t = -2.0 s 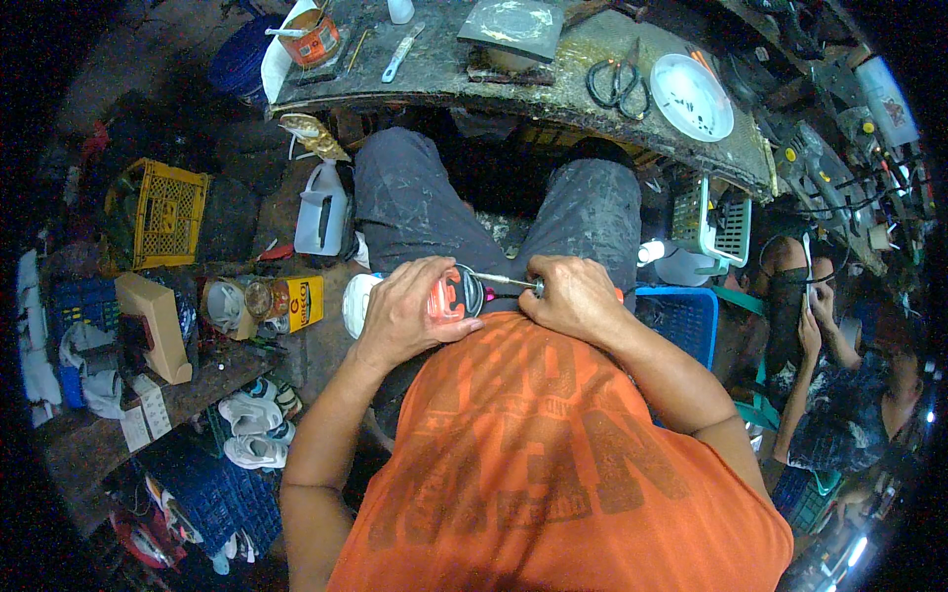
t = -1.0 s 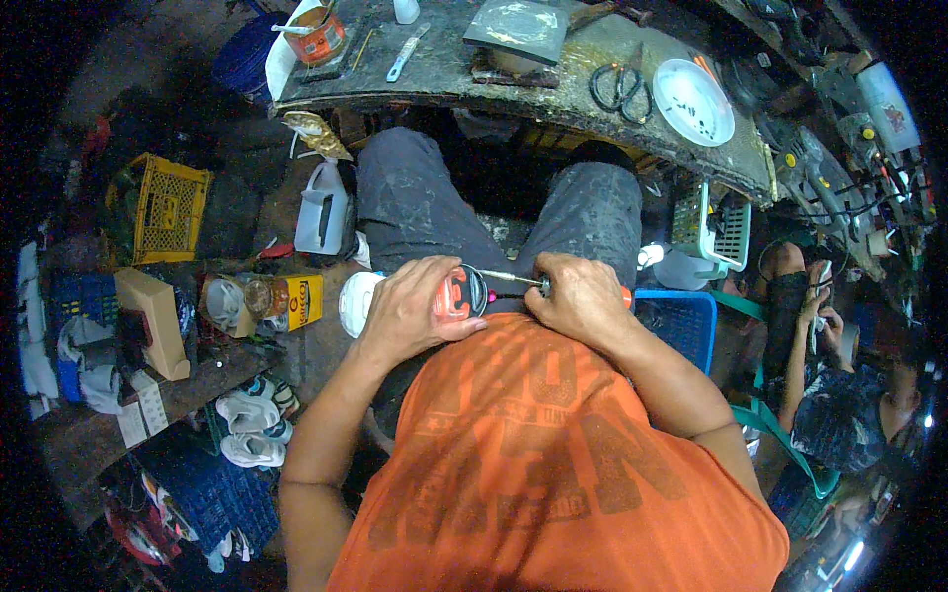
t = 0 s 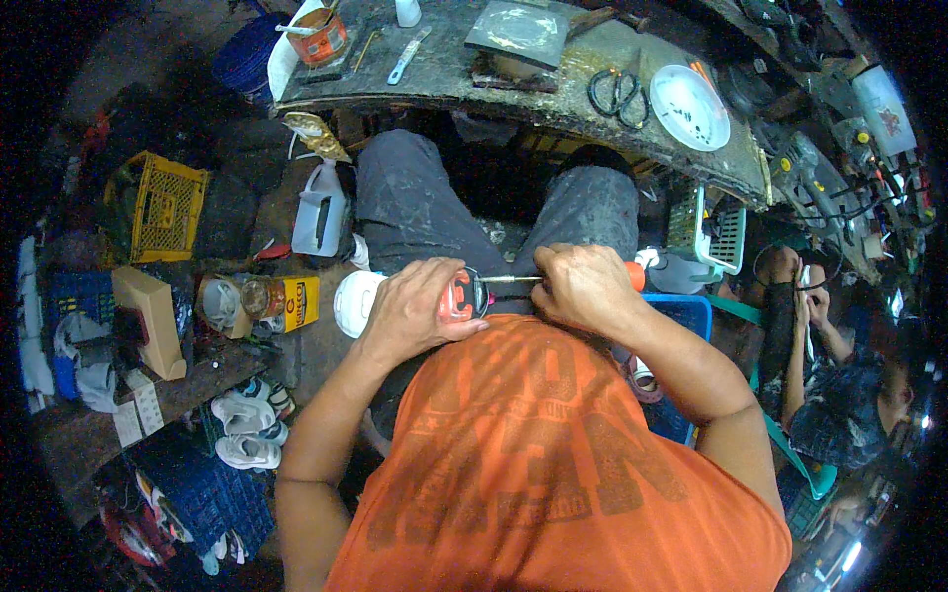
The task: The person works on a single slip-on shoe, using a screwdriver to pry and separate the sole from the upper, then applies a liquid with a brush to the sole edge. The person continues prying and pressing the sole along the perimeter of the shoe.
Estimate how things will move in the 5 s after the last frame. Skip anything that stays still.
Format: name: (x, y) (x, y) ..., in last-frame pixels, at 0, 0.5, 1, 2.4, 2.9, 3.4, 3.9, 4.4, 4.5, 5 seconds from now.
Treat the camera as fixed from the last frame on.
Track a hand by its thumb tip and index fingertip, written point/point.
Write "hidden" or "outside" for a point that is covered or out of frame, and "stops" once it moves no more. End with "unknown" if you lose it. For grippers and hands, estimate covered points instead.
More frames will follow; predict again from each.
sneaker with white and orange sole: (415, 300) (414, 300) (414, 300) (415, 301) (415, 301) (421, 256) (428, 218) (431, 278) (430, 277) (483, 220)
orange-handled screwdriver-like tool: (572, 278) (570, 277) (570, 285) (563, 286) (564, 282) (566, 237) (534, 246) (515, 239) (512, 235) (622, 238)
left hand: (478, 325)/(461, 262) (481, 326)/(461, 266) (480, 326)/(462, 265) (479, 326)/(461, 264) (479, 328)/(461, 265) (450, 244)/(398, 168) (384, 125)/(401, 158) (345, 248)/(341, 245) (367, 266)/(333, 230) (468, 268)/(435, 209)
right hand: (544, 286)/(555, 274) (540, 286)/(550, 271) (542, 294)/(552, 280) (537, 294)/(546, 283) (535, 289)/(543, 275) (527, 255)/(548, 225) (494, 256)/(504, 234) (480, 251)/(487, 236) (474, 249)/(483, 234) (597, 229)/(601, 209)

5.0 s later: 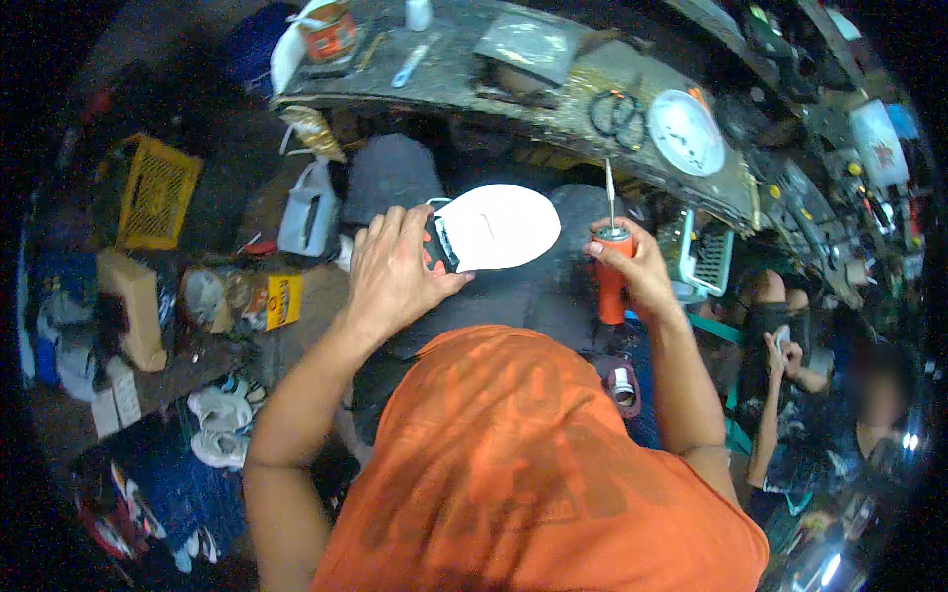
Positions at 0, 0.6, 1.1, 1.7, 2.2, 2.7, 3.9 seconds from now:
sneaker with white and orange sole: (477, 231) (550, 229) (542, 233) (543, 235) stops
orange-handled screwdriver-like tool: (612, 256) (630, 230) (633, 289) (647, 268) (640, 275) (629, 285) (614, 292)
left hand: (459, 277)/(430, 216) (564, 191)/(566, 163) (589, 200)/(571, 196) stops
right hand: (589, 246)/(593, 227) (614, 218)/(620, 200) (609, 280)/(618, 272) (627, 258)/(631, 256) (623, 266)/(629, 262) (610, 276)/(617, 272) (598, 279)/(610, 279)

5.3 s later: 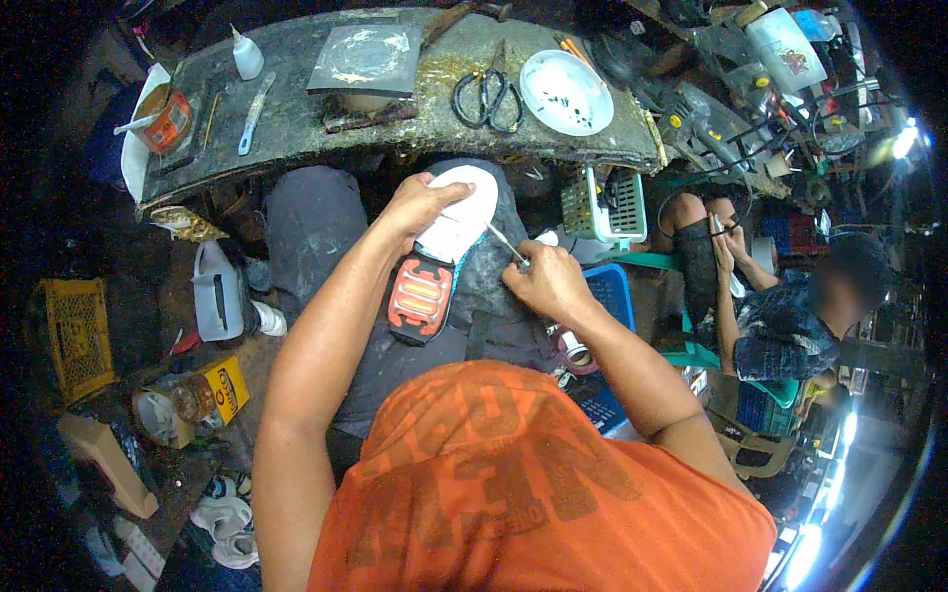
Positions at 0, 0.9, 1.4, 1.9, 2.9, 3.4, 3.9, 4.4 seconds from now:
orange-handled screwdriver-like tool: (536, 275) (547, 260) (549, 257) (541, 269) (536, 267) (533, 266) (531, 273) (529, 280)
left hand: (474, 189)/(454, 190) (475, 189)/(456, 190) (477, 190)/(461, 189) (478, 189)/(458, 189) (449, 144)/(478, 191) (446, 143)/(480, 189) (445, 142)/(480, 189) (419, 163)/(446, 164)
right hand: (509, 270)/(523, 265) (519, 258)/(530, 246) (523, 256)/(536, 248) (516, 269)/(531, 259) (509, 272)/(525, 264) (506, 270)/(521, 262) (503, 278)/(519, 266) (489, 271)/(499, 268)

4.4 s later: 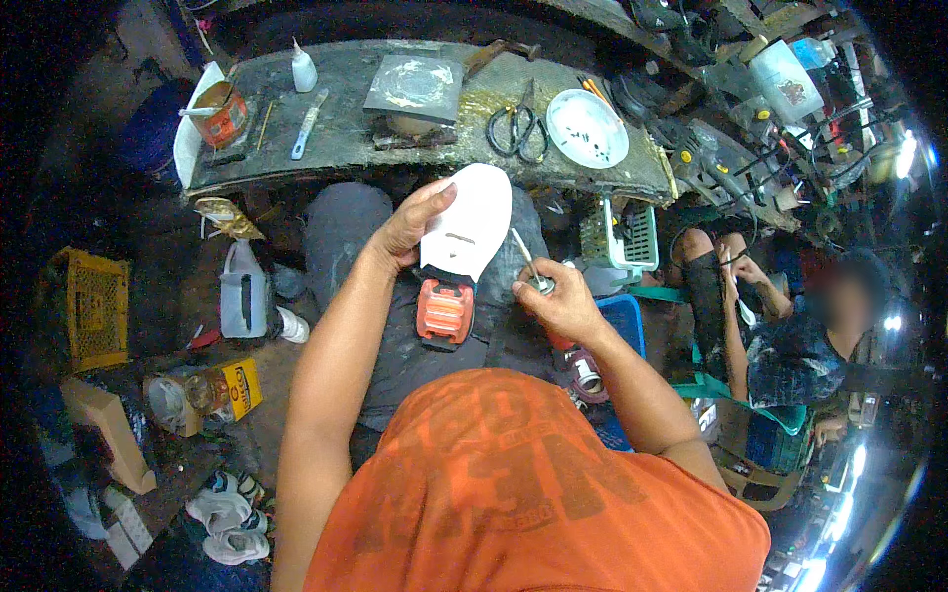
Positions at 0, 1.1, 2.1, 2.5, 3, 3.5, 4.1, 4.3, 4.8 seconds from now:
sneaker with white and orange sole: (461, 255) (448, 288) (454, 291) (458, 292) (461, 292) (459, 291) (401, 272) (394, 269) (380, 272)
orange-handled screwdriver-like tool: (548, 297) (561, 280) (540, 310) (536, 310) (528, 311) (522, 298) (561, 321) (605, 282) (607, 266)
left hand: (455, 184)/(478, 188) (397, 194)/(466, 213) (405, 197)/(462, 222) (410, 196)/(461, 224) (410, 199)/(459, 226) (409, 198)/(460, 227) (355, 192)/(412, 203) (351, 189)/(398, 202) (341, 193)/(380, 204)
right hand: (513, 287)/(522, 286) (535, 275)/(542, 269) (514, 311)/(524, 304) (512, 311)/(521, 304) (503, 311)/(515, 303) (494, 306)/(506, 291) (543, 312)/(544, 297) (617, 255)/(606, 256) (631, 239)/(634, 244)

